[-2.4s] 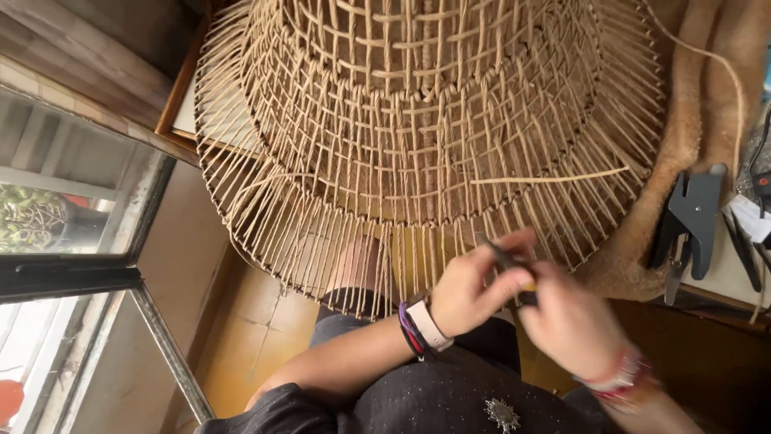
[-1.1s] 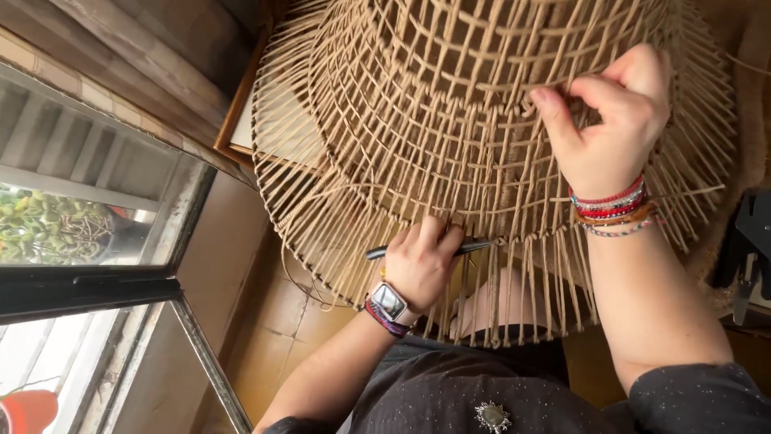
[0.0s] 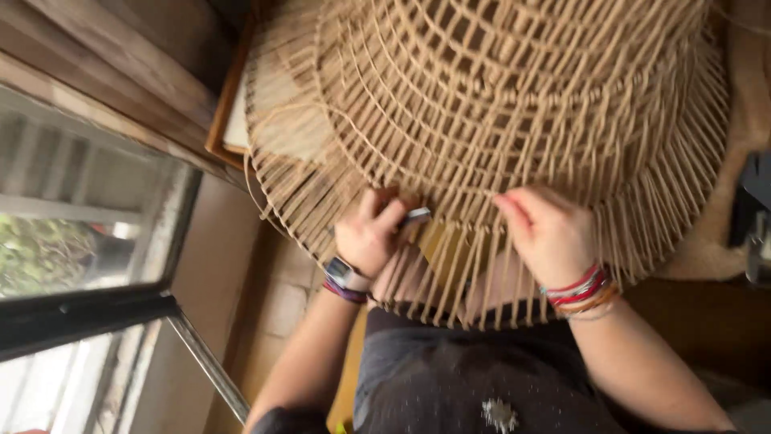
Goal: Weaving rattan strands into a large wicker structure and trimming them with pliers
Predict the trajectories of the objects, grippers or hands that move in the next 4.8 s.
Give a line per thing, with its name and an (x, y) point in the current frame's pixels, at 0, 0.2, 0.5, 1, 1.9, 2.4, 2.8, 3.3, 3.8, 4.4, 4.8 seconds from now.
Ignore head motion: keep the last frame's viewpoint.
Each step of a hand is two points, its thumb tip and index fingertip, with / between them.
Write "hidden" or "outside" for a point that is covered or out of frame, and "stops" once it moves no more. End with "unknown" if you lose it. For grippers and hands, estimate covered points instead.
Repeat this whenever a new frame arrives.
long loose rattan strand: (476, 193) (526, 204) (514, 198) (538, 207) (528, 206) (483, 197) (537, 207) (529, 205) (508, 203) (488, 194) (484, 193)
left hand: (420, 223)/(414, 206) (409, 209)/(411, 197) (417, 213)/(415, 196) (411, 211)/(413, 198) stops
right hand: (493, 199)/(502, 200) (603, 223)/(604, 231) (565, 225)/(575, 217) (618, 221)/(625, 229) (581, 224)/(594, 225) (495, 209)/(520, 233) (617, 226)/(624, 231) (606, 218)/(608, 231) (556, 217)/(554, 202) (525, 211)/(522, 198) (510, 202)/(511, 200)

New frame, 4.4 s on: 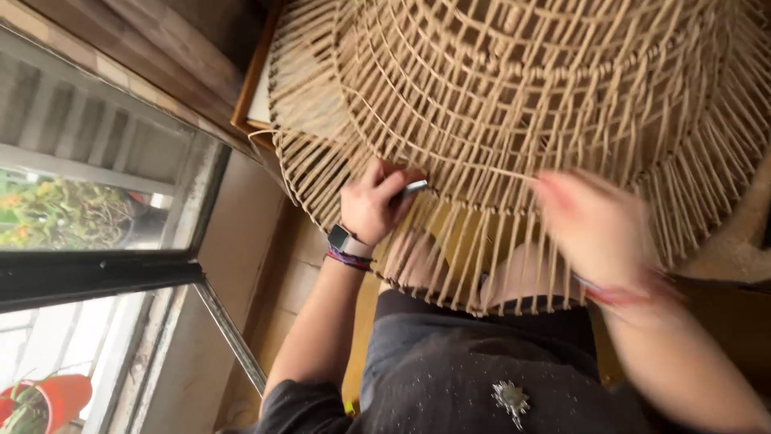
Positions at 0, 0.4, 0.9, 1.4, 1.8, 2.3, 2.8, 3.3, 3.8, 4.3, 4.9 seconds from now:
yellow and black needle-nose pliers: (402, 192) (403, 192) (401, 195) (404, 196) (405, 195) (404, 197) (406, 194) (388, 187) (345, 129) (356, 165) (359, 175)
long loose rattan strand: (500, 171) (496, 170) (543, 182) (550, 182) (554, 185) (533, 183) (482, 170) (495, 166) (482, 169) (523, 187) (525, 195)
left hand: (419, 186)/(420, 173) (416, 189)/(421, 177) (417, 185)/(421, 174) (423, 191)/(422, 175) (423, 190)/(423, 175) (419, 191)/(423, 175) (419, 191)/(425, 178) (396, 180)/(401, 160) (359, 132)/(353, 122) (348, 163)/(360, 135) (367, 176)/(377, 156)
right hand: (535, 188)/(533, 175) (521, 180)/(523, 178) (606, 204)/(614, 201) (625, 203)/(626, 210) (624, 202)/(632, 210) (577, 200)/(580, 188) (493, 185)/(498, 177) (520, 183)/(524, 184) (509, 173)/(533, 208) (551, 206)/(548, 217) (574, 200)/(572, 203)

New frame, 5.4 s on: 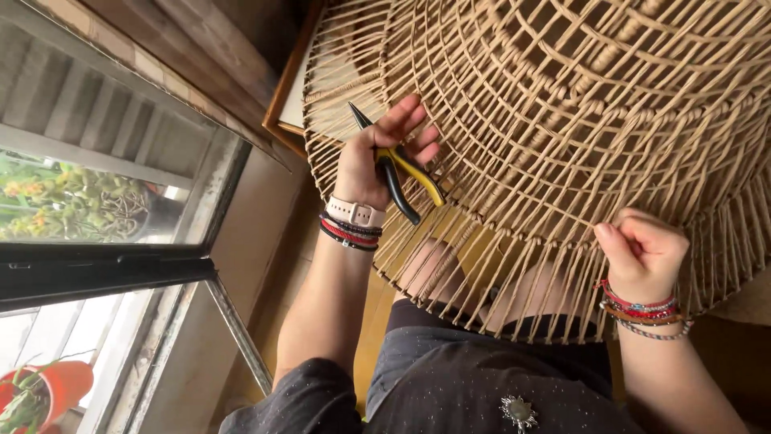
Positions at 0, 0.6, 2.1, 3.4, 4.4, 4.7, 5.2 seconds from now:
yellow and black needle-nose pliers: (388, 157) (420, 195) (554, 340) (498, 293) (511, 321) (518, 300) (501, 271)
long loose rattan strand: (548, 210) (556, 202) (575, 283) (560, 266) (542, 284) (541, 277) (555, 248)
left hand: (395, 139)/(417, 100) (436, 199)/(458, 150) (554, 311)/(591, 282) (489, 270)/(520, 258) (531, 315)/(543, 300) (518, 292)/(531, 270) (533, 276)/(518, 287)
right hand: (600, 223)/(630, 262) (606, 214)/(639, 255) (616, 316)/(613, 328) (607, 291)/(606, 279) (555, 302)/(552, 297) (565, 288)/(560, 282) (577, 269)/(576, 269)

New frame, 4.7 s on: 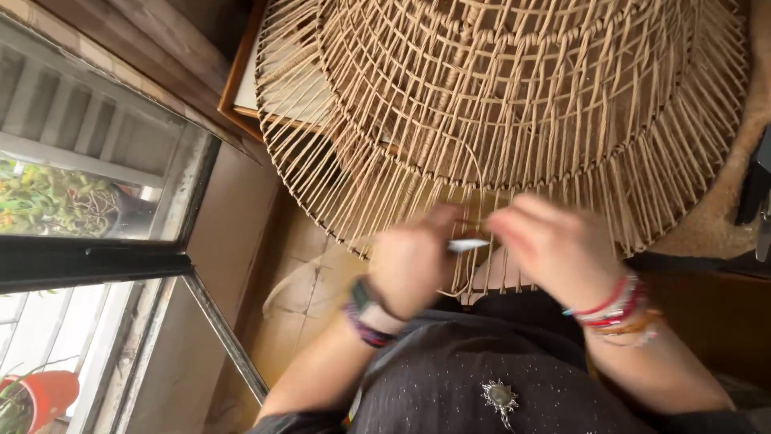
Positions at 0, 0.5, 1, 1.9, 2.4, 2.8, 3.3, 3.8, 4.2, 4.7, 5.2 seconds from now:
yellow and black needle-nose pliers: (458, 246) (439, 220) (458, 225) (512, 220) (558, 233) (573, 224) (549, 216) (626, 228) (572, 214) (660, 212) (596, 202)
long loose rattan strand: (475, 221) (483, 190) (437, 148) (478, 160) (465, 169) (489, 172) (510, 156) (555, 173) (534, 159) (576, 164) (563, 154)
left hand: (458, 239)/(466, 216) (467, 220)/(456, 234) (426, 148)/(447, 149) (457, 170)/(452, 174) (498, 173)/(488, 175) (482, 186)/(508, 178) (489, 176)/(475, 181) (501, 183)/(495, 156) (526, 176)/(512, 181) (548, 184)/(523, 167) (555, 165)/(536, 178)
right hand: (494, 227)/(490, 222) (500, 205)/(498, 204) (486, 262)/(468, 247) (520, 262)/(493, 248) (567, 267)/(543, 260) (590, 257)/(557, 251) (560, 248)/(536, 244) (638, 251)/(639, 238) (588, 241)/(559, 238) (670, 236)/(669, 228) (610, 224)/(585, 229)

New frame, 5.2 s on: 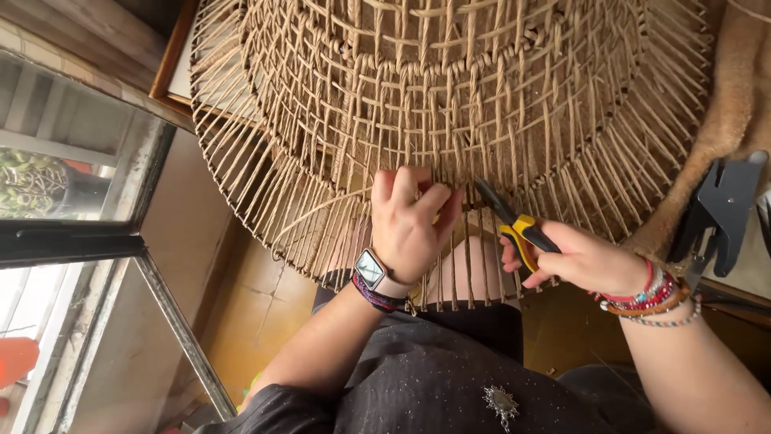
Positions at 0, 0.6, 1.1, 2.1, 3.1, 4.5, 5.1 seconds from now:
yellow and black needle-nose pliers: (517, 227) (561, 235) (541, 207) (599, 247) (329, 222) (334, 174) (314, 180)
large woven wicker lampshade: (446, 96) (446, 96) (446, 96) (446, 96) (446, 96) (435, 83) (426, 90)
long loose rattan strand: (458, 184) (507, 191) (497, 172) (557, 158) (472, 173) (497, 166) (497, 166)
left hand: (462, 191)/(443, 202) (500, 195)/(476, 195) (482, 186)/(473, 192) (512, 231)/(506, 216) (346, 219)/(322, 195) (356, 159)/(348, 175) (330, 157)/(325, 178)
right hand: (526, 252)/(503, 253) (575, 267)/(563, 260) (567, 237)/(527, 229) (599, 269)/(598, 258) (503, 160)/(530, 134) (609, 37)/(636, 15) (614, 3)/(653, 19)

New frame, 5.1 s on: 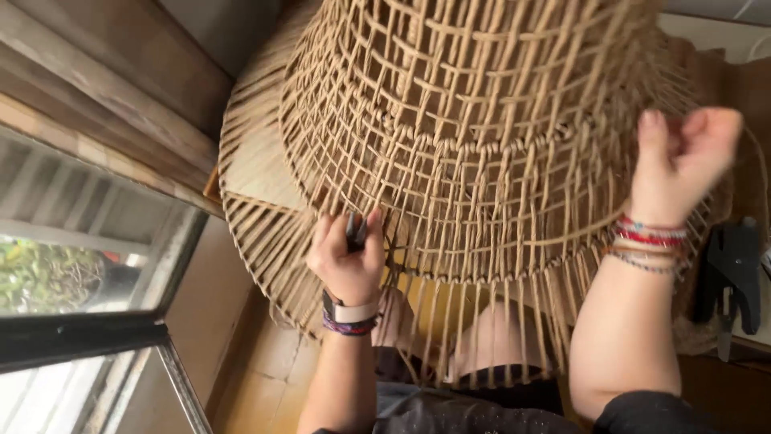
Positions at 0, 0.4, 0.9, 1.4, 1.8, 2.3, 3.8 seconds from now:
yellow and black needle-nose pliers: (355, 234) (302, 102) (304, 91) (420, 325) (547, 329) (442, 285) (485, 291)
large woven wicker lampshade: (464, 163) (490, 149) (485, 157) stops
long loose rattan strand: (536, 242) (536, 242) (536, 242) (536, 242) (467, 263) (370, 200) (419, 215)
left hand: (376, 214)/(365, 233) (331, 98)/(318, 122) (332, 89)/(313, 103) (452, 336)/(451, 335) (470, 269)/(463, 261) (393, 224)/(383, 236) (445, 241)/(435, 235)
right hand: (652, 112)/(685, 130) (595, 186)/(615, 228) (547, 208)/(558, 223) (430, 347)/(449, 302) (519, 369)/(499, 348) (447, 346)/(423, 322) (493, 333)/(465, 315)

